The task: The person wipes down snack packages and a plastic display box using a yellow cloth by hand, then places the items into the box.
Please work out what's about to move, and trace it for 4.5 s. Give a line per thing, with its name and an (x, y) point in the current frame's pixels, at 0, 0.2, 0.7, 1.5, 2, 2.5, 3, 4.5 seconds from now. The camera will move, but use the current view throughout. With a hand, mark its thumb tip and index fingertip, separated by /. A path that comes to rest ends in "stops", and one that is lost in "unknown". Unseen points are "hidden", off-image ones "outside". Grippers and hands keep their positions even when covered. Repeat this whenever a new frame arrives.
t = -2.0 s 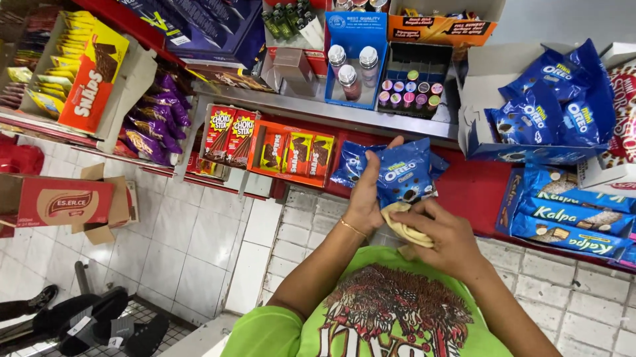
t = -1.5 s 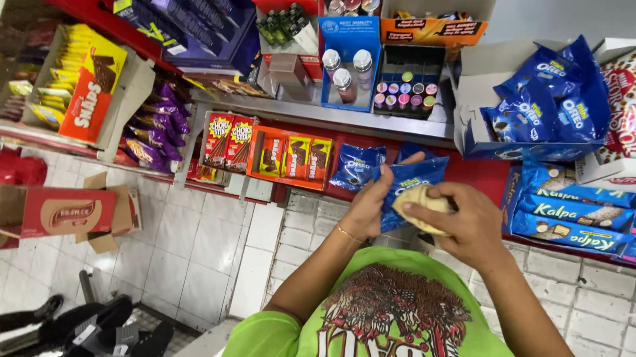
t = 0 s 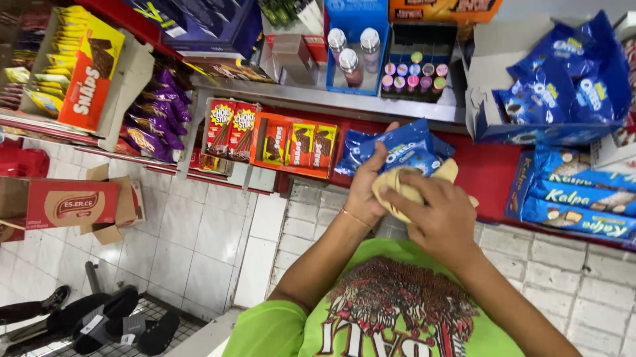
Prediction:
yellow cloth: (405, 190) (405, 204) (443, 186) (532, 203) (595, 232) (561, 237) (562, 240) (473, 165)
blue mini Oreo pouch: (405, 157) (406, 159) (404, 169) (408, 153) (418, 160) stops
blue mini Oreo pouch: (537, 99) (537, 99) (537, 99) (537, 99) (537, 99) (547, 95) (541, 144) (434, 172)
left hand: (379, 142)/(396, 123) (372, 129)/(404, 135) (376, 151)/(404, 132) (401, 154)/(385, 131) (428, 143)/(429, 130) (542, 82)/(556, 76) (527, 116)/(525, 105) (409, 146)/(430, 176)
right hand: (406, 213)/(383, 190) (416, 218)/(387, 207) (456, 209)/(429, 184) (576, 209)/(565, 188) outside (618, 245)/(599, 223) (603, 248)/(619, 228) (481, 177)/(470, 154)

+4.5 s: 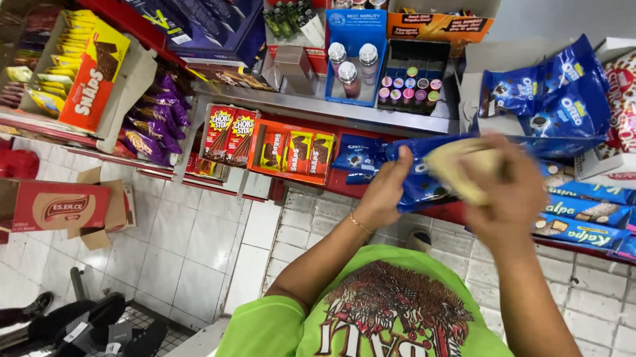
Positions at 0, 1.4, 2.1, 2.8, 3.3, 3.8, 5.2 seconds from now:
yellow cloth: (462, 167) (427, 193) (444, 195) (423, 189) (413, 191) (473, 208) (518, 245)
blue mini Oreo pouch: (425, 174) (416, 149) (426, 174) (416, 187) (400, 167) (347, 140) hidden
blue mini Oreo pouch: (513, 91) (513, 91) (513, 91) (513, 91) (513, 91) (513, 91) (536, 87)
left hand: (402, 149)/(422, 178) (413, 147)/(401, 120) (404, 152)/(439, 150) (393, 142)/(430, 166) (354, 148)/(390, 152) (354, 157)/(346, 128) (521, 74)/(530, 72)
right hand: (470, 178)/(459, 155) (410, 203)/(423, 176) (435, 213)/(446, 185) (434, 199)/(421, 179) (427, 210)/(408, 183) (473, 211)/(481, 190) (508, 251)/(529, 232)

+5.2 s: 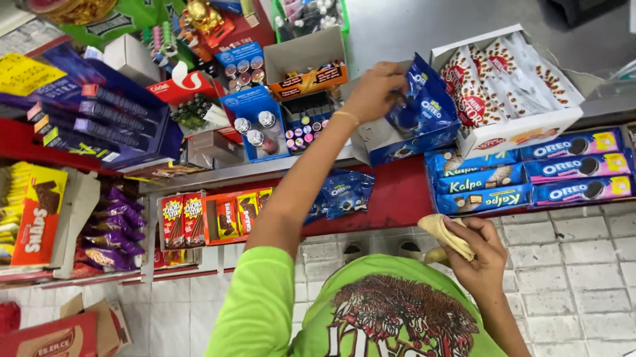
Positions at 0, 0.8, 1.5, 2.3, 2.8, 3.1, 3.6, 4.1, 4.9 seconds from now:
yellow cloth: (445, 236) (394, 236) (382, 242) (394, 191) (346, 229) (398, 208) (378, 207) (371, 215) (379, 194)
blue mini Oreo pouch: (402, 107) (348, 207) (347, 200) (326, 215) (334, 188) (327, 196) (324, 197) (309, 210) (334, 214)
left hand: (396, 98)/(400, 95) (353, 198)/(354, 186) (326, 191)/(343, 198) (306, 193)/(330, 204) (292, 194)/(319, 191) (291, 191)/(316, 194) (309, 191)/(310, 181) (281, 184)/(324, 196) (303, 194)/(340, 181)
right hand: (441, 244)/(448, 222) (402, 240)/(400, 217) (388, 223)/(392, 212) (394, 184)/(389, 168) (356, 246)/(332, 236) (399, 207)/(399, 187) (368, 214)/(387, 191) (370, 222)/(366, 202) (387, 201)/(374, 188)

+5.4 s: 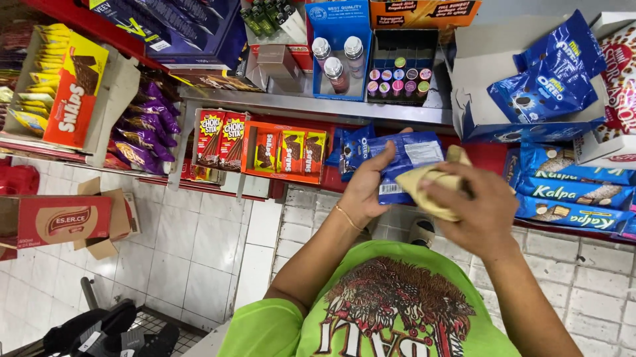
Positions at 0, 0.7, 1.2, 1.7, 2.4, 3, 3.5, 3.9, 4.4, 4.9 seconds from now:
yellow cloth: (434, 188) (465, 206) (437, 213) (493, 197) (463, 188) (563, 234) (566, 241) (533, 229) (498, 228) (494, 234)
blue mini Oreo pouch: (407, 165) (474, 149) (436, 153) (421, 155) (412, 173) (453, 179) (411, 160) (342, 138) (340, 148) (356, 147)
left hand: (391, 143)/(412, 133) (421, 165)/(415, 129) (410, 158)/(421, 153) (381, 143)/(397, 161) (391, 155)/(403, 163) (446, 177)/(445, 158) (400, 155)/(391, 141) (323, 134)/(318, 126) (330, 144)/(307, 131) (364, 157)/(355, 145)
right hand: (428, 196)/(426, 184) (486, 181)/(514, 164) (446, 181)/(470, 163) (488, 197)/(513, 175) (467, 192)/(469, 172) (550, 230)/(587, 220) (552, 237)/(588, 226) (523, 227)/(550, 212) (491, 227)/(509, 211) (485, 233)/(505, 215)

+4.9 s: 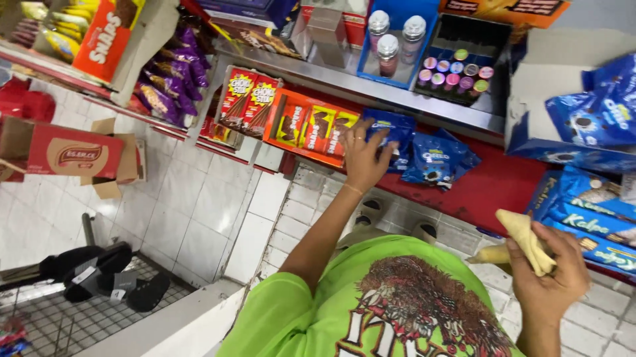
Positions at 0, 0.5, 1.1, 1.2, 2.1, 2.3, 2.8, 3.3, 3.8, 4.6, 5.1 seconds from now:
yellow cloth: (522, 244) (522, 233) (549, 269) (558, 276) (504, 224) (530, 237) (469, 194) (522, 199) (456, 195) (429, 198) (418, 222)
blue mini Oreo pouch: (390, 133) (373, 136) stops
blue mini Oreo pouch: (591, 117) (591, 117) (582, 106) (583, 104) (579, 94) (519, 120) (457, 173) (449, 189) (434, 176) (449, 170) (437, 167)
left hand: (396, 145)/(388, 131) (430, 130)/(431, 120) (555, 123)/(574, 76) (550, 124)/(568, 78) (571, 97)/(574, 77) (503, 121)/(510, 93) (449, 171)/(475, 150) (425, 175)/(446, 185) (438, 197)/(462, 186) (400, 162)/(435, 176) (388, 152)/(431, 165)
right hand: (511, 242)/(538, 226) (511, 235)/(537, 217) (534, 268)/(569, 254) (543, 274)/(578, 260) (490, 226)/(517, 204) (535, 234)/(574, 216) (447, 210)/(456, 185) (505, 203)/(540, 179) (452, 216)/(455, 190) (421, 218)/(427, 184) (413, 244)/(411, 215)

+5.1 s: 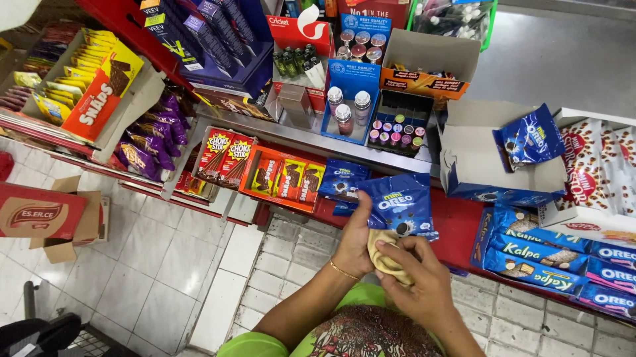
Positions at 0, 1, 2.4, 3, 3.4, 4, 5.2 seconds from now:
yellow cloth: (388, 254) (473, 236) (413, 252) (441, 252) (454, 220) (453, 222) (419, 240)
blue mini Oreo pouch: (399, 205) (414, 232) (403, 208) (413, 211) (407, 220) (397, 208) (356, 208)
left hand: (359, 193)/(394, 204) (403, 243)/(407, 218) (394, 206)/(400, 179) (400, 205)/(418, 185) (374, 193)/(402, 221) (383, 201)/(394, 177) (337, 199)/(348, 194)
right hand: (384, 275)/(381, 247) (471, 239)/(483, 229) (408, 269)/(408, 244) (437, 266)/(448, 246) (451, 225)/(455, 207) (449, 229)/(461, 209) (423, 255)/(422, 233)

